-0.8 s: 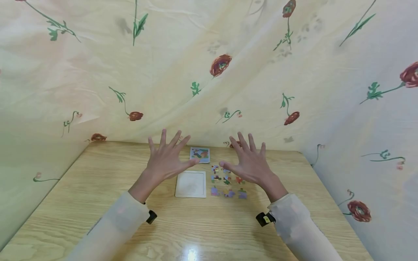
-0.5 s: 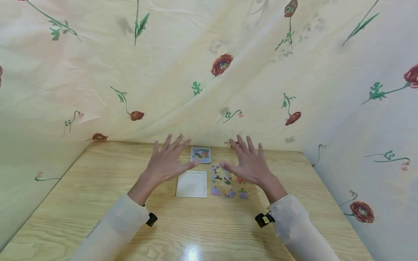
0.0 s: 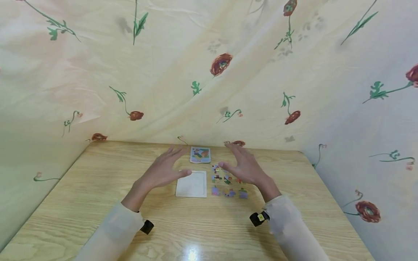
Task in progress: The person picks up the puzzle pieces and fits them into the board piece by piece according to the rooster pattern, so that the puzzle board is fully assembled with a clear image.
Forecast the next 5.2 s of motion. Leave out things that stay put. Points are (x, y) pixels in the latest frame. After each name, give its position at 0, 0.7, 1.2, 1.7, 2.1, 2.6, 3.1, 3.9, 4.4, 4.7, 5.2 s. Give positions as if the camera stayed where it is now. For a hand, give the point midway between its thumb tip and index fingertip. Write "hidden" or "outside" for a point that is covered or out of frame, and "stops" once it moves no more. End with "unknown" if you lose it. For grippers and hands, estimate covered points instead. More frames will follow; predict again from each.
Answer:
pale puzzle piece with red comb: (216, 167) (216, 167) (216, 167) (216, 167) (214, 169) (213, 170) (203, 170) (188, 174) (183, 176) stops
left hand: (195, 161) (190, 178) (185, 183) stops
right hand: (229, 153) (226, 161) (225, 167) (223, 170) (223, 170) (220, 170) (211, 171) (196, 175) (192, 177) stops

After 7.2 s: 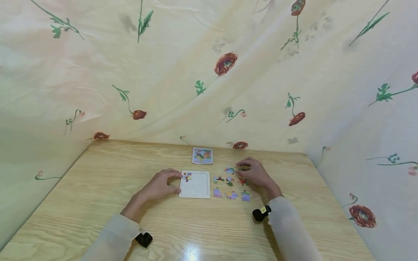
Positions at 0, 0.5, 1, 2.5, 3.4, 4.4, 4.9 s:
light blue puzzle piece: (229, 171) (229, 170) (230, 171) (207, 171) (196, 175) stops
right hand: (243, 169) (239, 171) (239, 171) (215, 172) (205, 176) (203, 177) (214, 172)

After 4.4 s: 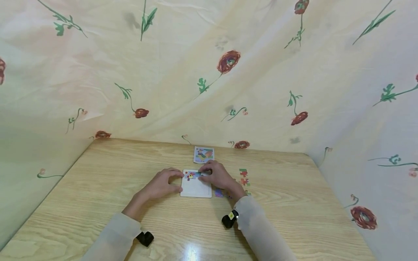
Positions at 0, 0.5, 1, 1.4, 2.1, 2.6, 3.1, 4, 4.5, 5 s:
green and orange corner puzzle piece: (244, 172) (244, 172) (244, 172) (244, 172) (244, 172) (243, 171) (244, 170) (229, 167) (218, 170) (206, 176)
right hand: (205, 176) (217, 170) (245, 165) (253, 168) (252, 170) (251, 170) (252, 171) (236, 169) (225, 171) (215, 176)

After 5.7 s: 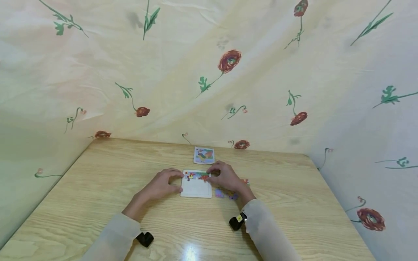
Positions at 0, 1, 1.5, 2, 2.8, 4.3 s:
green, brown and tan puzzle piece: (221, 178) (221, 178) (221, 178) (221, 178) (219, 183) (202, 179)
right hand: (213, 177) (212, 177) (218, 175) (230, 180) (227, 185) (210, 180)

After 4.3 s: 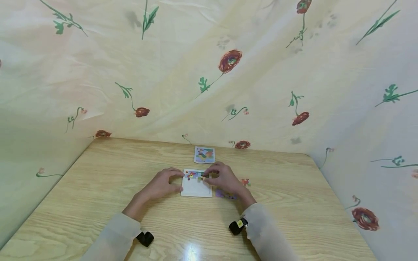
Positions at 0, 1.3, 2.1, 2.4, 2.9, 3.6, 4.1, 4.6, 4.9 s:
green, brown and tan puzzle piece: (202, 178) (190, 180) stops
right hand: (211, 179) (199, 181) (196, 181) (196, 181) (196, 181) (200, 177) (226, 176) (243, 176) (245, 178)

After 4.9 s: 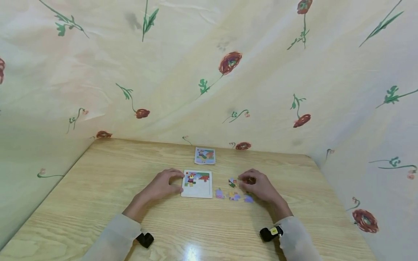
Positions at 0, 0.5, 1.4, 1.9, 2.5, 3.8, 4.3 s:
dark green multicolored puzzle piece: (233, 183) (233, 183) (233, 181) (226, 180) (210, 180) (197, 181) (198, 181)
right hand: (246, 181) (241, 184) (242, 183) (235, 181) (220, 182) (207, 182) (206, 181)

